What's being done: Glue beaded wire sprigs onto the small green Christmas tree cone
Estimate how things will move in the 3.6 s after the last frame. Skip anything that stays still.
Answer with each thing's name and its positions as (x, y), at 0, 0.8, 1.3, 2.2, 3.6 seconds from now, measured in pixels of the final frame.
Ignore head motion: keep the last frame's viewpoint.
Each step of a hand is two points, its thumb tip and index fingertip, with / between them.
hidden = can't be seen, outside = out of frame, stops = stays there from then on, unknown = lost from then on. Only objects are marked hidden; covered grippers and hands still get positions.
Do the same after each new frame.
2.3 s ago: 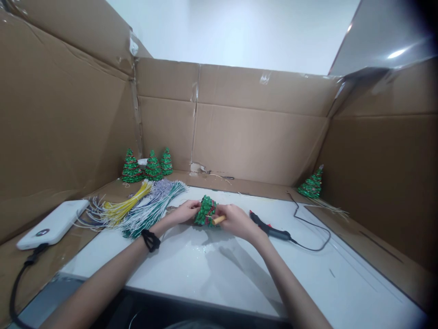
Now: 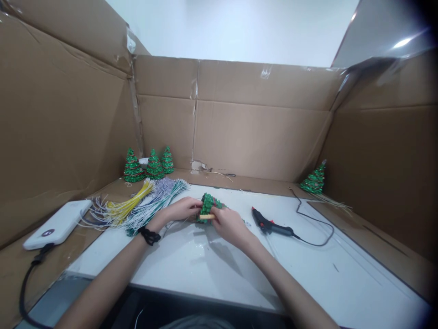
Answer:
wooden-handled craft tool: (207, 217) (220, 199) (219, 202) (213, 204) (247, 232)
black hot glue gun: (269, 225) (269, 225) (269, 225) (269, 225) (236, 223)
left hand: (201, 211)/(197, 216) (206, 208)/(205, 210) (206, 208)/(206, 210) (207, 206)/(203, 211) (209, 207)/(207, 212)
right hand: (217, 218)/(213, 221) (222, 203)/(226, 210) (223, 205)/(226, 210) (216, 201)/(216, 205) (238, 228)/(240, 229)

